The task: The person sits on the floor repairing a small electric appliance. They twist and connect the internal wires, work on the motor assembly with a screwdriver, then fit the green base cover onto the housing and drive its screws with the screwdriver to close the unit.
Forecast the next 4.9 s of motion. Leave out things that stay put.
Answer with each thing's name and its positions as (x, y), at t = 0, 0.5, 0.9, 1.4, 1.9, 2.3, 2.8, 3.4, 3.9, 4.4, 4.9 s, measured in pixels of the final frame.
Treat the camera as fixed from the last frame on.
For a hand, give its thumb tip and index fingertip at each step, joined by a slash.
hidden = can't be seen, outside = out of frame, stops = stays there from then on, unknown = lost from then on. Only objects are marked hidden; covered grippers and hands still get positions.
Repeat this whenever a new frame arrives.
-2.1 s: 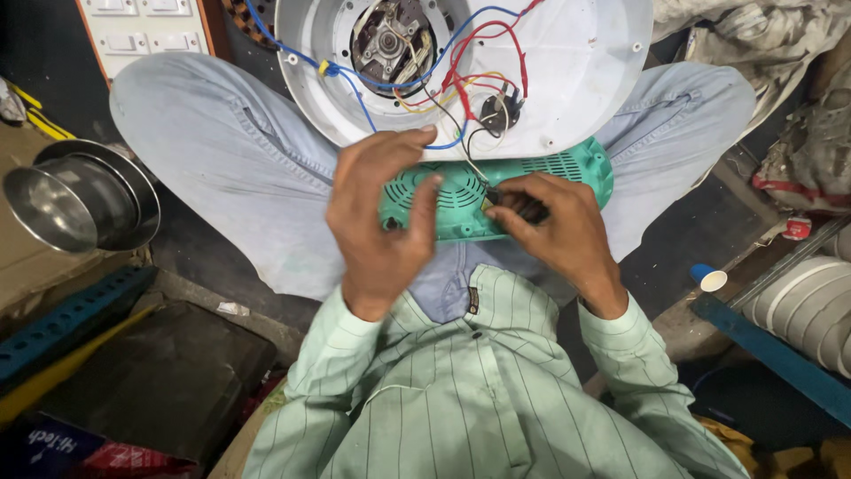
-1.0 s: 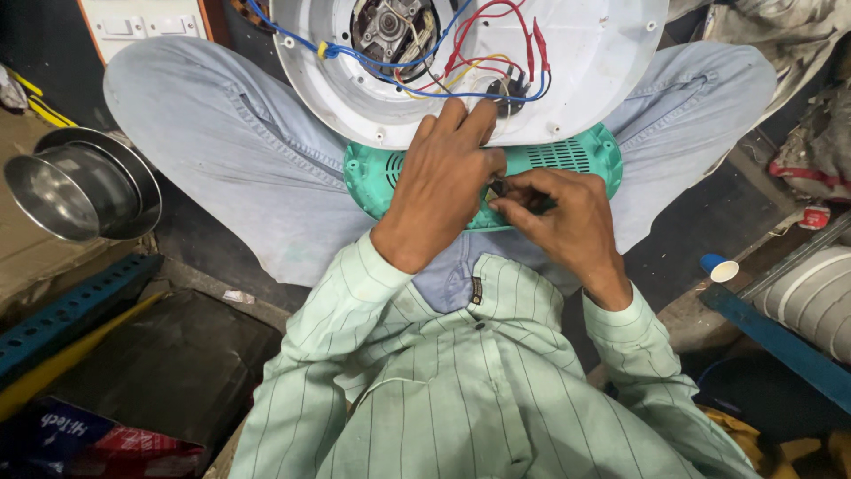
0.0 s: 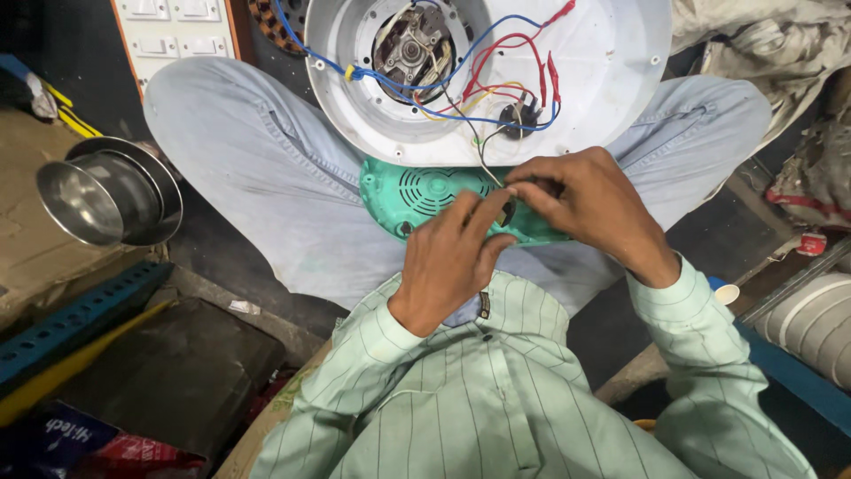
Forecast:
white appliance housing with motor and wires: (487, 64) (487, 64) (487, 64) (487, 64) (493, 201) (491, 206) (491, 198) (488, 205) (483, 210) (485, 204) (477, 205)
small black wired switch with yellow label: (507, 210) (500, 239) (502, 256) (493, 263) stops
left hand: (516, 240)/(510, 183) (502, 271)/(493, 267) (505, 288)/(499, 281) (481, 263)/(480, 264) (486, 187)/(489, 177) (479, 193)/(477, 190) (461, 193)/(460, 171) (460, 199)/(460, 179) (457, 204)/(456, 184) (459, 199)/(457, 179) (427, 185)/(419, 176)
right hand: (513, 187)/(505, 171) (506, 233)/(502, 226) (510, 253)/(506, 246) (540, 229)/(537, 224) (510, 186)/(513, 180) (503, 200)/(502, 192) (481, 176)/(476, 167) (477, 181)/(469, 173) (471, 186)/(465, 179) (471, 179)/(464, 173) (460, 200)/(455, 193)

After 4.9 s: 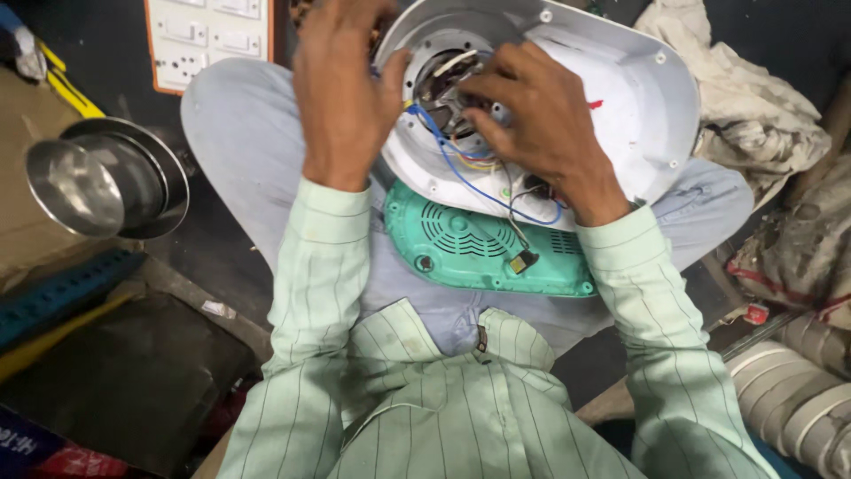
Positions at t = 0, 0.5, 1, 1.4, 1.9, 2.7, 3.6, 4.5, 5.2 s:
white appliance housing with motor and wires: (535, 109) (539, 116) (537, 115) (534, 108) (539, 140) (544, 127) (544, 126) (545, 111) (543, 112)
left hand: (403, 53)/(386, 9) (381, 56)/(374, 29) (373, 53)/(371, 10) (372, 53)/(373, 14) outside (448, 23)/(451, 38) (458, 64)/(464, 19) (417, 17)/(426, 55) (422, 17)/(428, 51)
right hand: (475, 116)/(468, 94) (472, 114)/(468, 98) (464, 117)/(463, 101) (455, 135)/(440, 79) (480, 159)/(463, 112) (492, 159)/(484, 92) (488, 150)/(461, 111) (480, 138)/(452, 100) (484, 124)/(453, 106)

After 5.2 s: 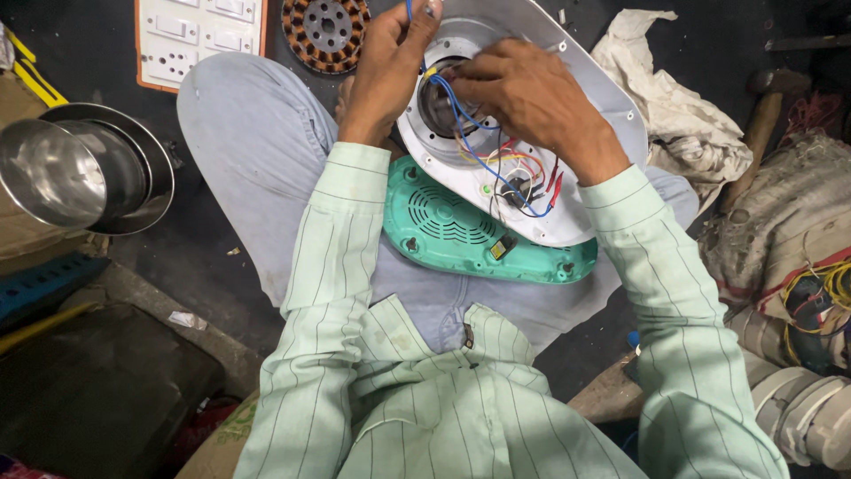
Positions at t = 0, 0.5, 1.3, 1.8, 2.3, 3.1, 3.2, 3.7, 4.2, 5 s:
white appliance housing with motor and wires: (521, 114) (521, 116) (523, 120) (525, 123) (527, 124) (527, 125) (528, 125) (529, 127) (521, 121) (532, 133)
left hand: (434, 6)/(432, 41) (434, 6)/(428, 43) (429, 5)/(440, 27) (426, 8)/(431, 37) (428, 10)/(433, 36) (427, 18)/(429, 27) (426, 20)/(428, 30) (430, 17)/(439, 29) (434, 10)/outside (501, 115)/(496, 51)
right hand: (481, 108)/(455, 89) (481, 107)/(455, 87) (483, 119)/(461, 81) (482, 118)/(455, 81) (482, 118)/(455, 83) (486, 119)/(465, 84) (487, 116)/(461, 80) (490, 114)/(459, 87) (562, 112)/(565, 79) (588, 150)/(594, 137)

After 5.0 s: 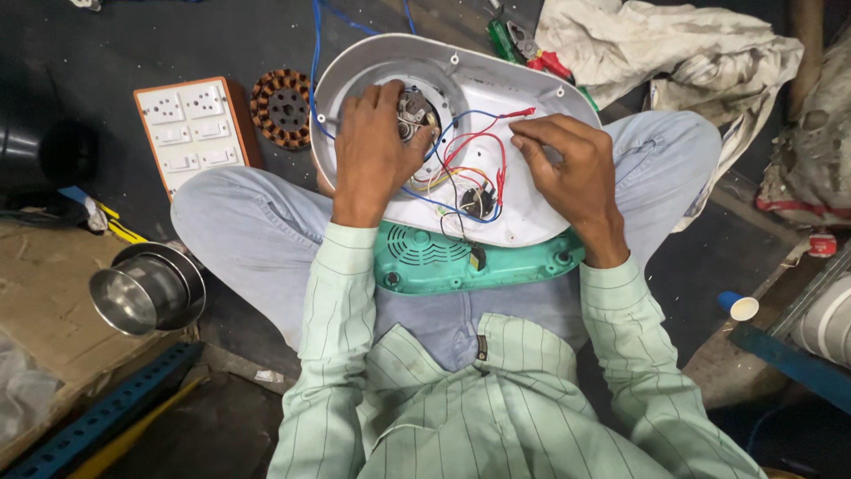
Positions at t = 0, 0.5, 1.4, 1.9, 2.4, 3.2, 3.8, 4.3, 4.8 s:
white appliance housing with motor and wires: (459, 140) (458, 148) (449, 169) (444, 167) (441, 167) (434, 156) (439, 145) (440, 142) (447, 136)
green-handled screwdriver: (501, 37) (501, 37) (501, 37) (501, 37) (501, 37) (501, 37) (501, 37) (590, 100) outside
left hand: (430, 132)/(399, 80) (414, 151)/(394, 105) (402, 182)/(372, 132) (403, 184)/(369, 131) (399, 184)/(370, 134) (384, 171)/(355, 125) (385, 168)/(361, 120) (387, 166)/(364, 118) (392, 156)/(367, 111)
right hand: (516, 138)/(515, 123) (532, 114)/(533, 98) (404, 154)/(383, 139) (404, 155)/(383, 145) (399, 169)/(379, 157) (490, 77)/(494, 82) (534, 82)/(527, 68) (531, 107)/(514, 79) outside

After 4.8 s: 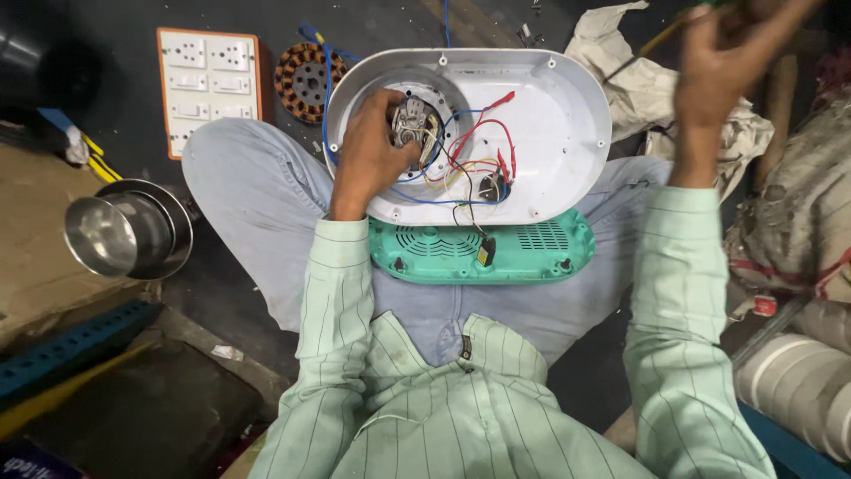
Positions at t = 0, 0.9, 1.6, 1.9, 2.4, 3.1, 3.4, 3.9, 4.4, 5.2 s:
white appliance housing with motor and wires: (468, 137) (471, 123) stops
green-handled screwdriver: (685, 21) (361, 72) (380, 55) (393, 58) (368, 67) (383, 64) (378, 55) (385, 63) (387, 62) (393, 66)
left hand: (413, 145)/(398, 97) (429, 135)/(404, 89) stops
right hand: (721, 37)/outside (409, 95)/(408, 21) (419, 78)/(429, 7) (405, 92)/(423, 7) (380, 91)/(376, 30) (385, 90)/(398, 22) (391, 84)/(390, 22) (389, 85)/(396, 31) (386, 91)/(405, 29) (392, 85)/(407, 33)

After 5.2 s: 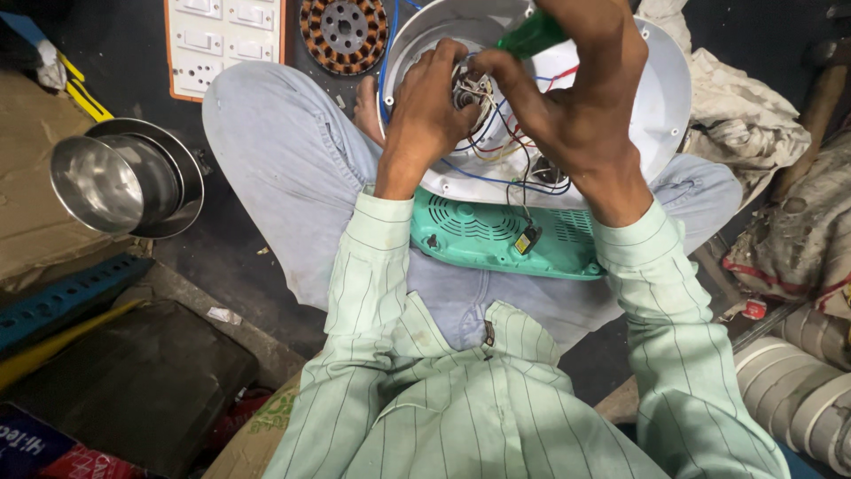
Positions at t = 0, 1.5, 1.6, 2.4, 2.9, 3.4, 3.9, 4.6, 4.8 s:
green-handled screwdriver: (524, 39) (523, 42) (523, 37) (510, 29) (507, 35) (508, 37) (530, 58) (488, 81) (474, 76)
right hand: (486, 54)/outside (480, 61)/(546, 2) (480, 58)/outside (487, 51)/outside (476, 58)/outside (478, 61)/(531, 1) (493, 72)/(565, 12) (493, 97)/(493, 48) (476, 94)/(466, 33)

